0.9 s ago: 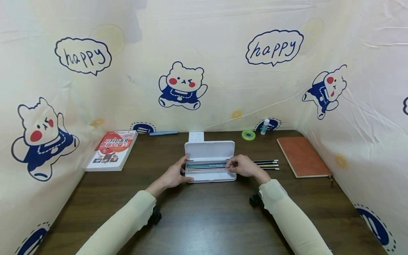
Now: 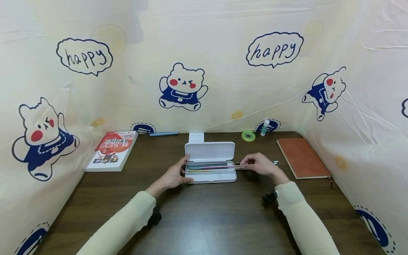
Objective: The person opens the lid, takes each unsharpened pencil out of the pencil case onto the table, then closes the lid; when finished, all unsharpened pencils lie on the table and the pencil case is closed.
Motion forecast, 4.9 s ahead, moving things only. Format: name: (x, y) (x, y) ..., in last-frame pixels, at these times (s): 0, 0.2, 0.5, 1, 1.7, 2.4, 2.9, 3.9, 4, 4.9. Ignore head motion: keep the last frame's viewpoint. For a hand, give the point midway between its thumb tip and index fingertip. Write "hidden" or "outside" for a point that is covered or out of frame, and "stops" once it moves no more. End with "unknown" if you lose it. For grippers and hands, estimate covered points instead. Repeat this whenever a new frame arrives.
pink pencil: (223, 167) (231, 166) (243, 166) (258, 167) (258, 171) stops
right hand: (236, 166) (242, 166) (253, 164) (268, 168) (271, 171) (267, 169) (251, 164) (221, 172) stops

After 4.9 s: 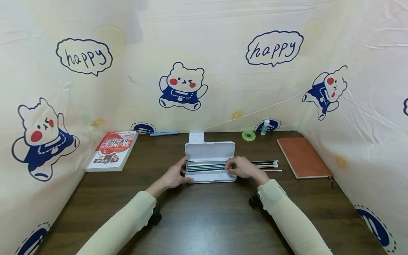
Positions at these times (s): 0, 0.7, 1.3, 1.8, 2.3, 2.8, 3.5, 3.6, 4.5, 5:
yellow pencil: (210, 169) (213, 167) (229, 166) (246, 167) (257, 170) stops
right hand: (221, 171) (224, 167) (241, 164) (257, 166) (268, 170) (269, 171) (266, 169) (265, 168) (234, 166) (224, 169)

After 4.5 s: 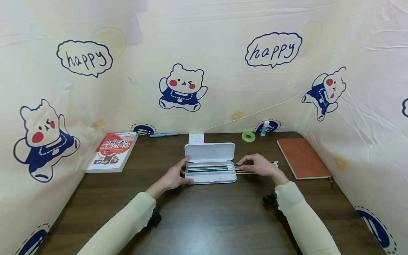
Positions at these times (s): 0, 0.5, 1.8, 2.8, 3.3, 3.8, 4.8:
dark blue pencil: (209, 171) (209, 171) (209, 171) (213, 169) (230, 167) (249, 168) (259, 175)
right hand: (234, 167) (223, 170) (220, 173) (225, 168) (241, 167) (260, 169) (268, 174)

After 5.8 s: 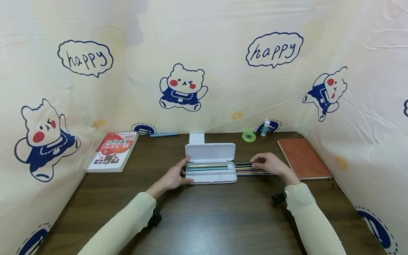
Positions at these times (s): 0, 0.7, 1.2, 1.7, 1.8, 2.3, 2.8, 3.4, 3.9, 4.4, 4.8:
light blue pencil: (210, 169) (210, 169) (209, 171) (209, 171) (209, 171) (210, 170) (217, 168) (237, 168) (255, 171) (260, 177) (260, 177)
right hand: (245, 164) (223, 168) (221, 173) (220, 173) (220, 173) (221, 171) (227, 168) (247, 169) (265, 172) (271, 176) (270, 176)

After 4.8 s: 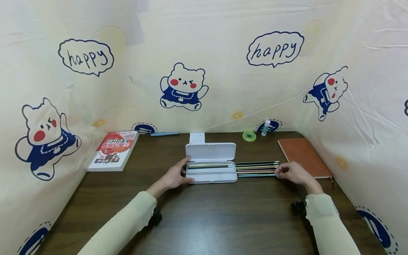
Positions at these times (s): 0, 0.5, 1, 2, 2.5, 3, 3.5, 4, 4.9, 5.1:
dark green pencil: (210, 167) (210, 167) (210, 167) (210, 167) (210, 167) (210, 171) (210, 171) (213, 170) (238, 168) (245, 169)
right hand: (270, 175) (269, 176) (258, 168) (223, 168) (221, 168) (220, 173) (221, 172) (223, 169) (249, 168) (256, 169)

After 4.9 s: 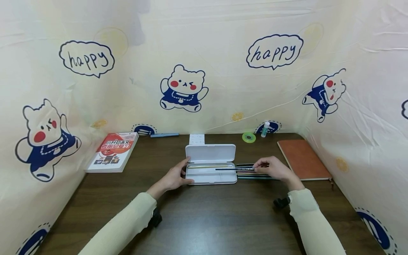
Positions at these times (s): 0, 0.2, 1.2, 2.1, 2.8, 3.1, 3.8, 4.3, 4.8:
dark green pencil: (238, 169) (245, 170) (262, 178) stops
right hand: (248, 169) (255, 170) (273, 178) (268, 174) (249, 166) (237, 165) (222, 168) (221, 169) (220, 172)

